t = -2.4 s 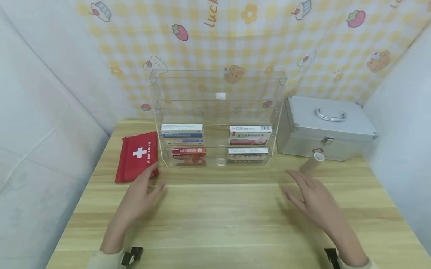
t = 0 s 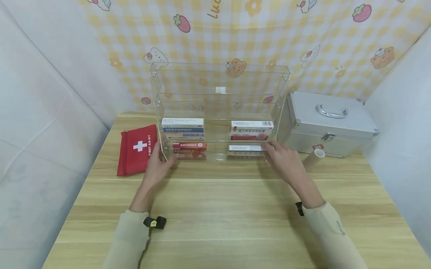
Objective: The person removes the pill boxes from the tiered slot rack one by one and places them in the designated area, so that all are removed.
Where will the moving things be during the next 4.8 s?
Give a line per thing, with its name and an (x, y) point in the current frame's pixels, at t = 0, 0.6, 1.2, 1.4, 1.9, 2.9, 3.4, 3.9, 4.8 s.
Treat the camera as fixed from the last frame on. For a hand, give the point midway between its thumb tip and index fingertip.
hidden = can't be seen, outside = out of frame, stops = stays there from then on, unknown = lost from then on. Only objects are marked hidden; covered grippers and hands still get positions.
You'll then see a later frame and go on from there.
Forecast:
white, green and magenta pill box: (247, 152) (246, 152) (249, 145) (250, 144) (252, 140) (255, 168) (253, 174) (252, 175) (250, 172)
right hand: (262, 149) (261, 149) (266, 142) (267, 141) (271, 138) (276, 162) (271, 166) (268, 166) (265, 165)

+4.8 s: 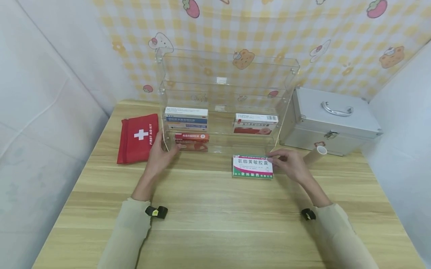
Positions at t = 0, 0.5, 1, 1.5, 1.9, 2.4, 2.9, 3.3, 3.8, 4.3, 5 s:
red pill box: (192, 141) (192, 141) (192, 141) (192, 141) (192, 141) (192, 141) (192, 141) (191, 142) (192, 143) (192, 142) (188, 130)
right hand: (267, 160) (266, 161) (266, 161) (271, 158) (259, 149) (217, 140) (202, 141) (201, 141) (200, 142) (201, 138) (201, 127)

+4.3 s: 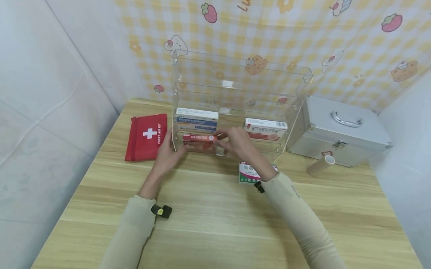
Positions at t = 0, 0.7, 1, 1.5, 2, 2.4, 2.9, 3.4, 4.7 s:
red pill box: (200, 143) (198, 131) (201, 139) (204, 175) (204, 170) stops
right hand: (210, 140) (212, 129) (217, 138) (216, 166) (214, 163) (214, 163) (220, 161) (279, 127) (274, 128)

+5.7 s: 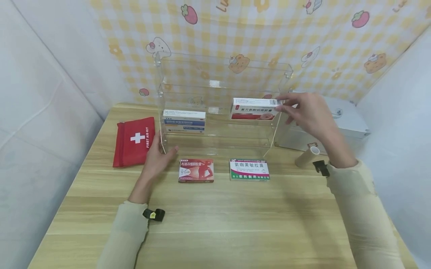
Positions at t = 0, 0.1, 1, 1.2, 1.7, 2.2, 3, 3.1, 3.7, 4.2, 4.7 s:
white and red pill box: (256, 109) (258, 107) (255, 201) stops
white and blue pill box: (184, 121) (184, 121) (184, 121) (184, 121) (184, 121) (184, 121) (184, 121) (184, 121) (184, 121) (184, 121) (185, 108)
right hand: (276, 104) (280, 105) (270, 191) (269, 192) (267, 191) (268, 187) (217, 132) (210, 127) (197, 117) (198, 116) (201, 103)

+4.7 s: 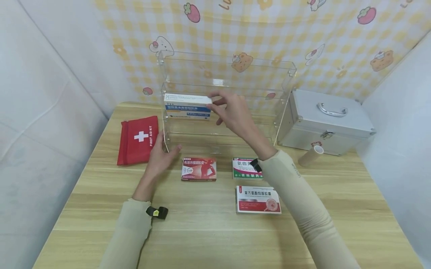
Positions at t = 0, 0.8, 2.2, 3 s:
white and blue pill box: (188, 106) (201, 119) (199, 199) (199, 199)
right hand: (204, 102) (220, 115) (214, 190) (213, 190)

